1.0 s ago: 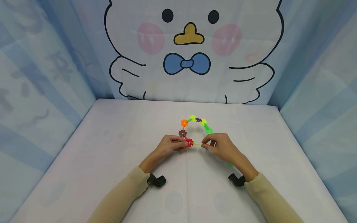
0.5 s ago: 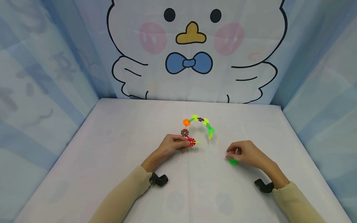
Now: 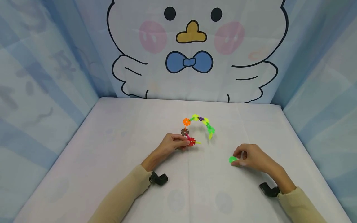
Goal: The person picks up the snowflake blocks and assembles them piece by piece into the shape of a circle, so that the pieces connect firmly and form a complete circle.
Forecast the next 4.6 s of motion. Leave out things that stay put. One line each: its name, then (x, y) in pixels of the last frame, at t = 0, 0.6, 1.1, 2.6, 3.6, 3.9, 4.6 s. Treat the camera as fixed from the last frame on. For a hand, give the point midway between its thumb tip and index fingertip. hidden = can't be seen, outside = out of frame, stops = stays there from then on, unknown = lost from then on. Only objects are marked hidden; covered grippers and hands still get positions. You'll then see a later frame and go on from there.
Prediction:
green snowflake block: (233, 160) (229, 157) (214, 149) (203, 144) (198, 142) (195, 141) (193, 141)
right hand: (232, 161) (229, 158) (215, 149) (205, 144) (200, 142) (197, 141) (207, 129)

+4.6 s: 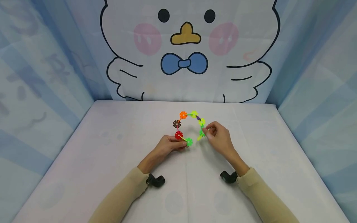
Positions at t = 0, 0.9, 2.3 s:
right hand: (204, 130) (201, 134) (200, 137)

